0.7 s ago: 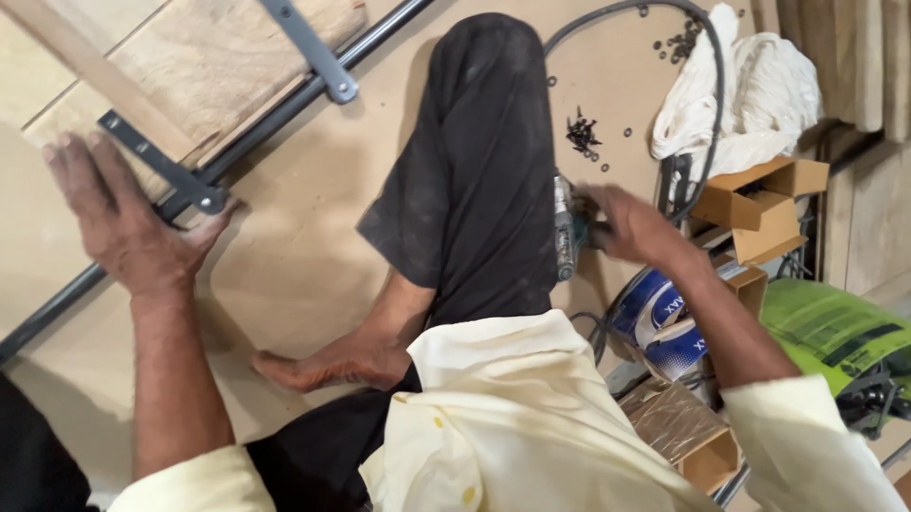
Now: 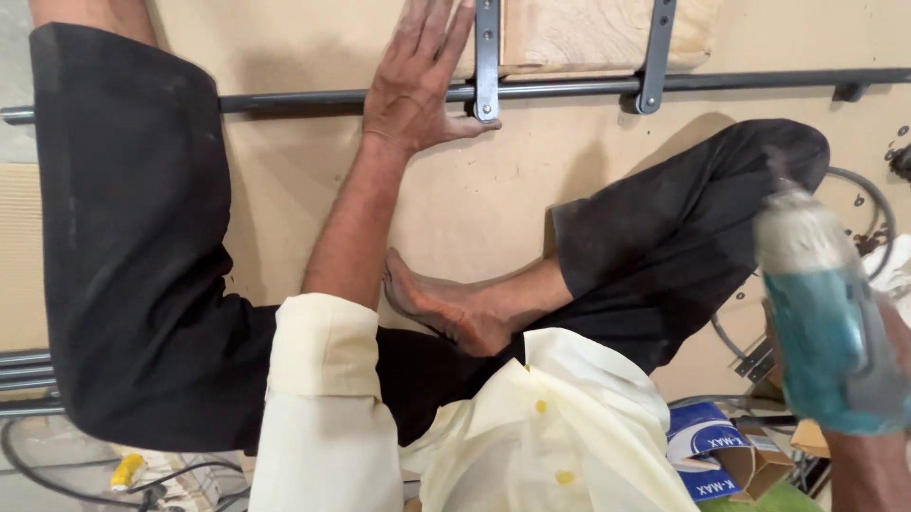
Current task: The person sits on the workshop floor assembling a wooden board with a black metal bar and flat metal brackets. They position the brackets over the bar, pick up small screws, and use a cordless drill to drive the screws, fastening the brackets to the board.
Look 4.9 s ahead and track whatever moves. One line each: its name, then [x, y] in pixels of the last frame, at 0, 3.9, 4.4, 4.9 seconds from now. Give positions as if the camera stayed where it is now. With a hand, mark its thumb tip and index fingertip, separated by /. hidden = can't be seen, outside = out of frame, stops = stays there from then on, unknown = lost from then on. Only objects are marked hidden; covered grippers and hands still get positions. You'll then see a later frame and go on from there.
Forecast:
teal and silver power drill: [823, 313] [696, 118] [688, 109] [602, 49]
right hand: [816, 325]/[849, 287] [585, 73]/[594, 65] [538, 66]/[552, 61] [539, 78]/[572, 38]

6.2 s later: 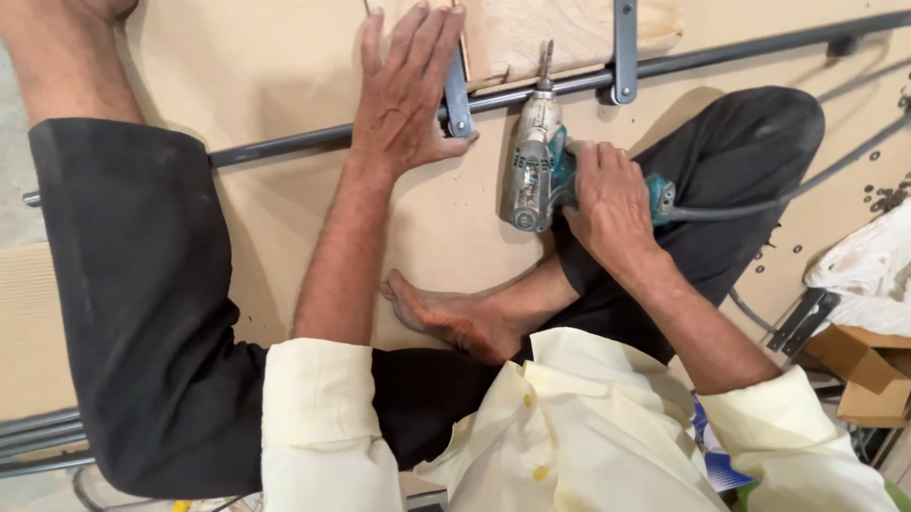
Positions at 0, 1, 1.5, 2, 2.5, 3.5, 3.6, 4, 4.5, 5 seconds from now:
flat black metal bracket: [455, 88] [452, 94] [452, 102] [449, 107] [479, 106] [449, 108] [451, 111] [455, 84] [419, 66] [410, 60]
small black screw: hidden hidden [560, 55] hidden hidden [531, 43] [531, 43] [531, 43] [531, 43] hidden
left hand: [470, 138]/[454, 11] [480, 133]/[420, 26] [482, 141]/[419, 36] [481, 145]/[418, 44] [509, 142]/[450, 46] [473, 154]/[430, 57] [473, 157]/[430, 61] [481, 128]/[424, 28] [455, 121]/[372, 22] [453, 120]/[358, 22]
right hand: [570, 207]/[577, 152] [516, 61]/[517, 52] [570, 23]/[568, 15] [554, 42]/[559, 28] [585, 49]/[592, 36] [893, 237]/[901, 230] [886, 232]/[895, 227] outside [515, 59]/[514, 56] [439, 28]/[436, 25]

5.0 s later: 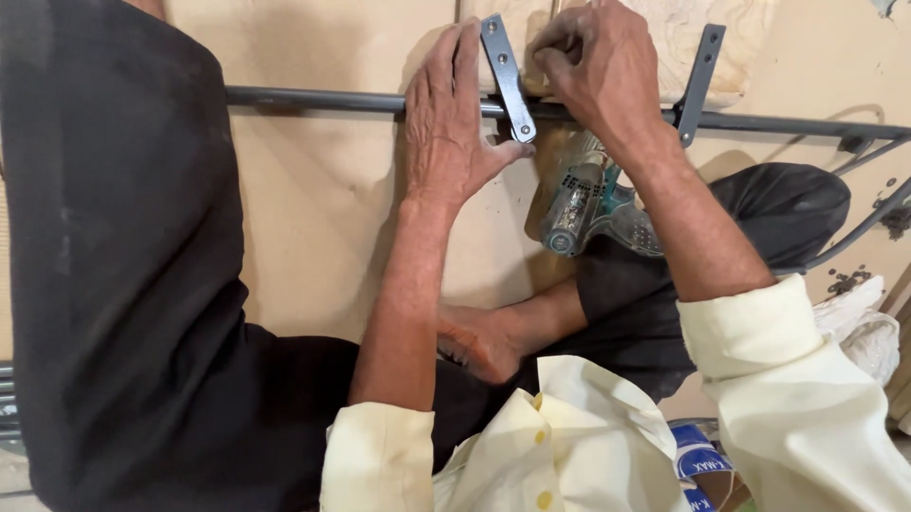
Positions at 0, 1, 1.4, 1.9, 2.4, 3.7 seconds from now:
teal and silver power drill: [587, 202] [587, 202] [587, 202] [588, 185] [601, 193] [728, 84]
flat black metal bracket: [507, 78] [507, 73] [513, 71] [517, 69] [533, 71] [551, 92]
small black screw: hidden hidden hidden [633, 50] [653, 52] hidden
left hand: [528, 150]/[468, 23] [479, 77]/[479, 15] [488, 70]/[489, 7] [488, 74]/[501, 6] [536, 155]/[521, 13] [537, 140]/[529, 41]
right hand: [545, 50]/[542, 45] [553, 47]/[547, 41] [544, 47]/[543, 33] [602, 248]/[620, 161] [616, 239]/[644, 174] [650, 144]/[690, 97]

